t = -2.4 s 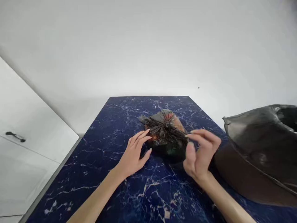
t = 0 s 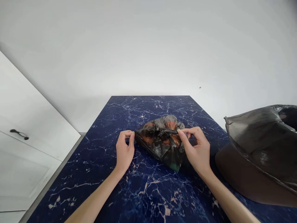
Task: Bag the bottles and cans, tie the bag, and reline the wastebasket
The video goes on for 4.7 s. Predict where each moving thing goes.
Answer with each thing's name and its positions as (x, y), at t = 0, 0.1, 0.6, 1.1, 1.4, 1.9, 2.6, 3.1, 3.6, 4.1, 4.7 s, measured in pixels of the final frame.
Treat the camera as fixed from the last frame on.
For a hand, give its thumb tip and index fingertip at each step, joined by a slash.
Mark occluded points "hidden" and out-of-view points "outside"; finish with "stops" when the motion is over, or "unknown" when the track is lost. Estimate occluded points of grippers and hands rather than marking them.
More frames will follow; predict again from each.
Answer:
black plastic bag: (162, 141) (162, 141) (163, 142) (161, 140) (158, 133) (160, 138) (153, 146) (150, 153) (148, 152) (141, 156) (136, 159)
left hand: (134, 133)/(135, 135) (135, 134)/(136, 132) (145, 140)/(147, 140) (131, 131)/(134, 133) (120, 127)/(125, 130) (135, 136)/(131, 128) (136, 157)/(135, 145) (153, 213)/(155, 222) (137, 167)/(145, 162) (136, 152)/(130, 140) (124, 148)/(118, 139)
right hand: (181, 131)/(180, 135) (179, 133)/(180, 131) (174, 136)/(173, 136) (186, 128)/(185, 129) (192, 125)/(190, 129) (198, 125)/(189, 130) (186, 140)/(180, 143) (194, 124)/(187, 129) (184, 128)/(180, 126) (175, 133)/(173, 141) (176, 131)/(173, 140)

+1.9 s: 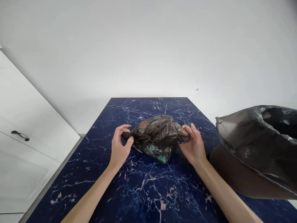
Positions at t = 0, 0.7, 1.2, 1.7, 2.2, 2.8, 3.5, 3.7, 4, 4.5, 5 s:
black plastic bag: (157, 138) (149, 144) (147, 151) (146, 151) (139, 154) (134, 157) (135, 159) (136, 161) (134, 164) (141, 157) (150, 156)
orange soda can: hidden hidden (151, 145) (151, 145) (151, 145) (151, 145) (151, 145) (152, 148) (147, 148) (97, 154) (68, 155)
left hand: (133, 136)/(130, 128) (133, 154)/(132, 142) (148, 204)/(150, 213) (135, 164)/(143, 160) (134, 150)/(129, 139) (123, 147)/(118, 139) (141, 155)/(138, 142) (142, 156)/(138, 142) (136, 155)/(132, 140) (81, 162)/(72, 149) (70, 158)/(41, 141)
right hand: (191, 125)/(184, 129) (180, 138)/(175, 141) (189, 124)/(183, 129) (180, 128)/(177, 126) (171, 132)/(170, 140) (172, 131)/(170, 140) (172, 131)/(171, 137) (169, 133)/(170, 137) (168, 134)/(170, 137) (178, 129)/(177, 130) (186, 129)/(184, 130)

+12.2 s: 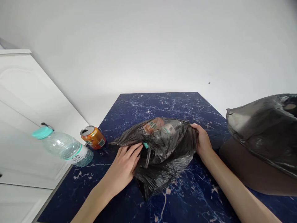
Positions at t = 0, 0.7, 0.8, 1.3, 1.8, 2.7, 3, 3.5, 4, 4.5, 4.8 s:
clear plastic bottle with teal cap: (161, 134) (164, 135) (163, 136) (98, 173) (74, 160) (79, 151) stops
left hand: (137, 157)/(145, 146) (147, 146)/(146, 141) (146, 146)/(145, 142) (61, 175)/(71, 167) (58, 154)/(53, 148) (77, 139)/(58, 121) (111, 178)/(117, 174) (147, 165)/(152, 161) (142, 147)/(144, 139) (155, 134)/(154, 126) (156, 128)/(153, 124)

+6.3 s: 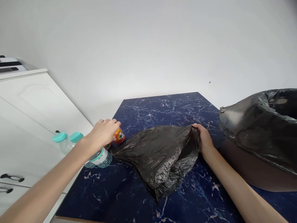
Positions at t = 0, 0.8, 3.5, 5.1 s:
black plastic bag: (161, 157) (162, 158) (175, 172) (163, 170)
orange soda can: (116, 134) (116, 141) (114, 137) (114, 137)
left hand: (113, 136)/(118, 129) (119, 137)/(125, 127) (152, 147)/(153, 138) (150, 147)/(154, 146)

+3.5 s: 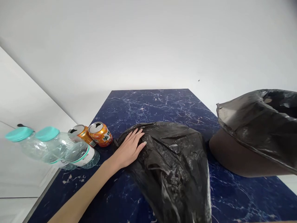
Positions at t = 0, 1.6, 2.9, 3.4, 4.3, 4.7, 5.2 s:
black plastic bag: (169, 168) (158, 168) (157, 171) (155, 173) (146, 182) (148, 183) (153, 177)
left hand: (146, 144)/(146, 134) (145, 144)/(148, 142) (149, 183)/(152, 156) (141, 220)/(158, 201) (113, 195)/(122, 192) unknown

